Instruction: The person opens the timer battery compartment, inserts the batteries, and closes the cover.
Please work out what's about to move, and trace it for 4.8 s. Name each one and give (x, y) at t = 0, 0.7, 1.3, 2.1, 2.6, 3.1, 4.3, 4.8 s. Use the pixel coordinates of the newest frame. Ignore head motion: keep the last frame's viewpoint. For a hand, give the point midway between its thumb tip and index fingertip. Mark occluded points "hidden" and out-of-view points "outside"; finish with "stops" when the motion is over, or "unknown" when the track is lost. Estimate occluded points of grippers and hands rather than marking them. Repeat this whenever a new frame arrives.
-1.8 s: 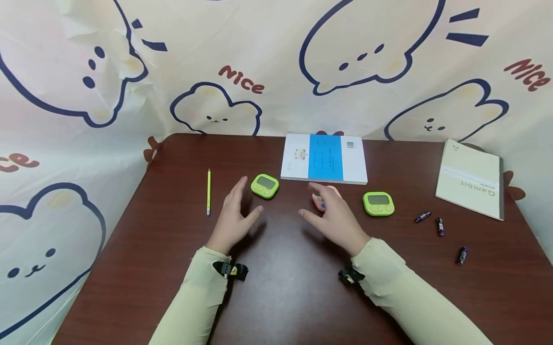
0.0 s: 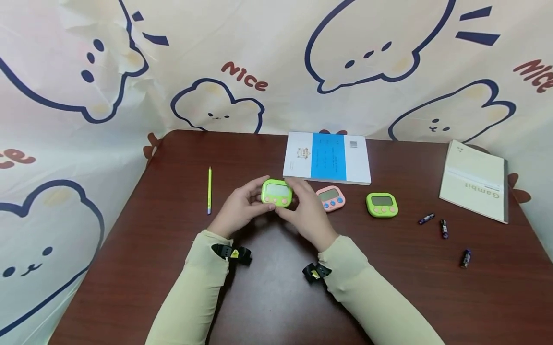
green digital timer: (276, 193) (315, 200) (326, 210) (331, 215) (332, 218) (332, 215) (322, 222) (326, 222)
green battery cover: hidden hidden hidden hidden (334, 206) (333, 202) (323, 209) (334, 203)
left hand: (267, 192) (306, 203) (316, 212) (315, 215) (317, 216) (320, 213) (315, 208) (317, 215)
right hand: (274, 194) (314, 202) (329, 211) (335, 213) (336, 212) (331, 207) (325, 208) (340, 205)

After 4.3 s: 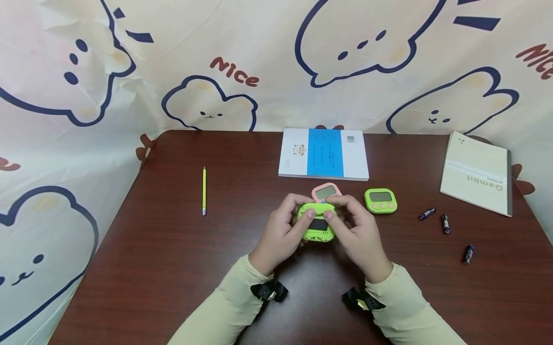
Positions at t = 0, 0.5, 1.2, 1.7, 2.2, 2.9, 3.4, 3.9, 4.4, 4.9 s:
green digital timer: (317, 222) (321, 222) (309, 212) (306, 212) (307, 212) (308, 216) stops
green battery cover: (317, 208) (328, 202) (345, 219) (354, 234) (362, 235) stops
left hand: (310, 208) (311, 214) (298, 204) stops
right hand: (320, 208) (335, 204) (352, 217) (357, 234) (365, 236) unknown

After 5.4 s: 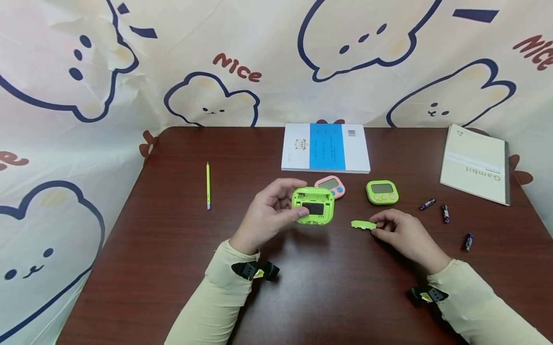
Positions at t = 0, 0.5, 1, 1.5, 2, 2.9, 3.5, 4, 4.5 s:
dark small battery: (427, 204) (427, 204) (427, 204) (427, 204) (427, 204) (427, 204) (425, 204) (418, 198) (368, 200)
right hand: (367, 227) (366, 227) (374, 229) (400, 229) (424, 226) (433, 210) (420, 207) (414, 201) (367, 203)

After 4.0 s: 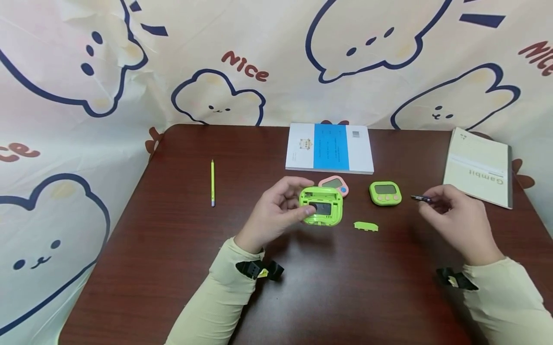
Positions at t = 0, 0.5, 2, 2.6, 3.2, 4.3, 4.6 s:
green battery cover: (366, 226) (366, 226) (366, 226) (366, 226) (366, 226) (363, 210) (361, 199)
dark small battery: (422, 198) (374, 199) (330, 200) stops
left hand: (308, 198) (312, 198) (317, 202) stops
right hand: (418, 202) (372, 202) (339, 201) (339, 201) (364, 213) (365, 217) (364, 206)

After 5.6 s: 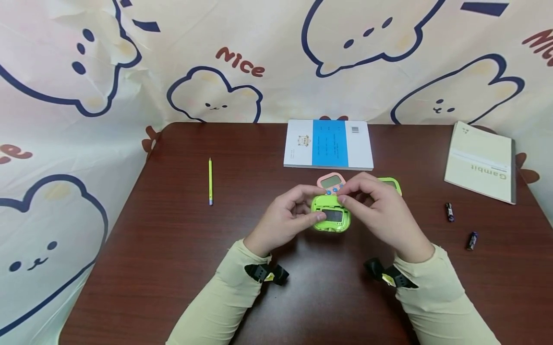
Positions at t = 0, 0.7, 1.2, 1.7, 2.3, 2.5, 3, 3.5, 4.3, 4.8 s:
green digital timer: (331, 214) (326, 204) (329, 202) (328, 200) (332, 205) (335, 201) (332, 204) (331, 202) (320, 190) (293, 179)
green battery cover: (329, 200) (328, 190) (331, 189) (329, 187) (333, 193) hidden hidden hidden hidden hidden
left hand: (319, 205) (313, 196) (319, 204) (318, 202) (312, 205) (315, 208) (318, 205) (318, 203) (306, 191) (280, 181)
right hand: (332, 198) (326, 207) (330, 206) (330, 204) (332, 205) (335, 201) (335, 204) (332, 197) (323, 193) (295, 182)

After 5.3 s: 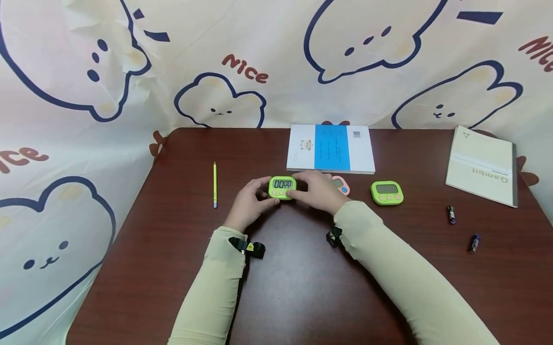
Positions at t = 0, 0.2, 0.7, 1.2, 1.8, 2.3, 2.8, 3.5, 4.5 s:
pink digital timer: (340, 185) (340, 185) (340, 185) (335, 186) (329, 188) (332, 193) (339, 197) (342, 202) (416, 223)
left hand: (270, 188) (268, 188) (266, 188) (266, 189) (266, 191) (267, 183) (314, 194) (318, 195) (328, 210)
right hand: (283, 185) (281, 184) (280, 183) (297, 182) (318, 189) (325, 192) (330, 193) (330, 196) (356, 207)

